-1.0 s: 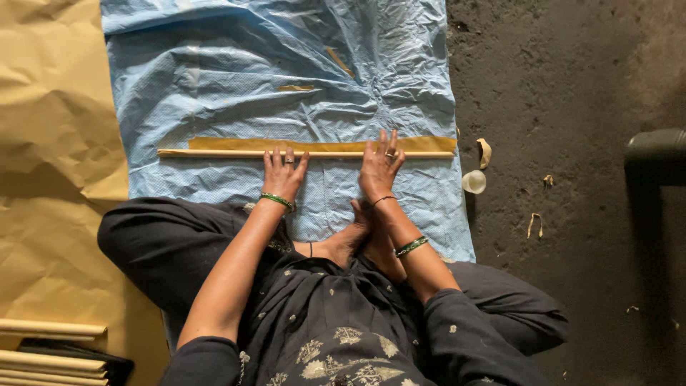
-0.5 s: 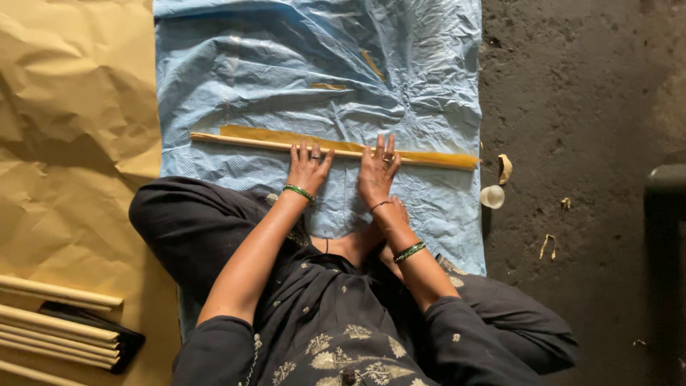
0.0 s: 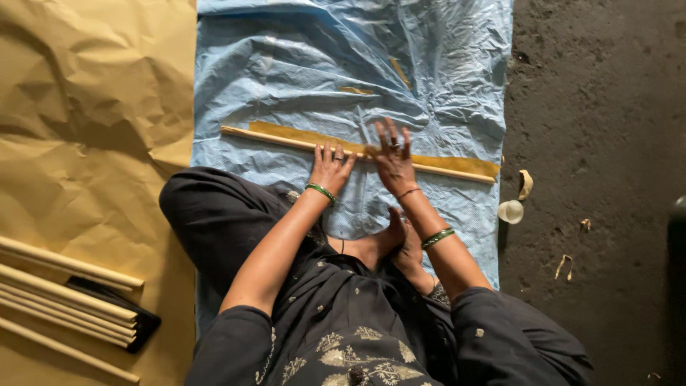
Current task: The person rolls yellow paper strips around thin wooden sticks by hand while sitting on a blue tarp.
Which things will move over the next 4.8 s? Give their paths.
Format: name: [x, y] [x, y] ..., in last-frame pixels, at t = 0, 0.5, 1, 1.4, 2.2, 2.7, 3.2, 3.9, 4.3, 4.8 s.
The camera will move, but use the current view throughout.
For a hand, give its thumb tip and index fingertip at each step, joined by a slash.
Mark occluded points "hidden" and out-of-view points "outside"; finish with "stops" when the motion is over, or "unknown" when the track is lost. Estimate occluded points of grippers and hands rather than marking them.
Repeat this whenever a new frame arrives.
thin wooden stick: [357, 154] [356, 153] [358, 150] [359, 149] [355, 147] [346, 152] [365, 132] [384, 90] [379, 101] [351, 153]
left hand: [343, 169]/[352, 153] [343, 166]/[352, 149] [346, 157]/[346, 142] [346, 159]/[351, 147] [345, 154]/[347, 146] [328, 176]/[344, 149] [364, 153]/[358, 115] [381, 69]/[374, 40] [374, 90]/[366, 66] [361, 161]/[361, 146]
right hand: [375, 153]/[364, 143] [351, 143]/[342, 140] [327, 132]/[312, 129] [308, 127]/[291, 123] [337, 117]/[323, 108] [422, 162]/[452, 156] [437, 131]/[466, 124] [451, 64]/[482, 50] [461, 89]/[489, 73] [421, 172]/[442, 153]

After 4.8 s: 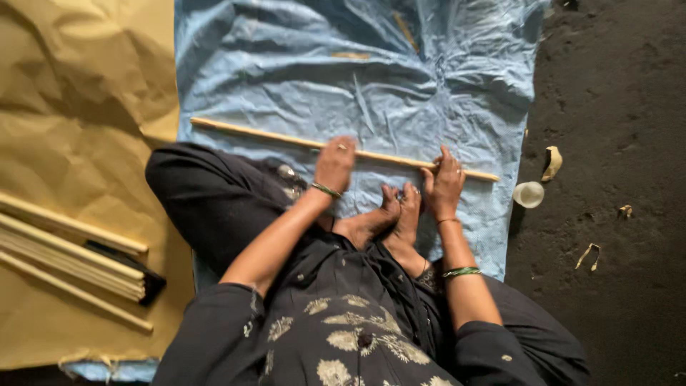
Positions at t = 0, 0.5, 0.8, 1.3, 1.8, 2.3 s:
thin wooden stick: [344, 150] [342, 108] [327, 89] [323, 130] [319, 122] [323, 97]
left hand: [354, 159]/[355, 142] [386, 100]/[377, 69] [380, 56]/[374, 26] [363, 144]/[352, 113] [387, 141]/[380, 109] [401, 81]/[390, 52]
right hand: [423, 168]/[447, 146] [450, 99]/[487, 88] [447, 60]/[488, 43] [429, 156]/[463, 128] [423, 143]/[453, 126] [435, 89]/[467, 71]

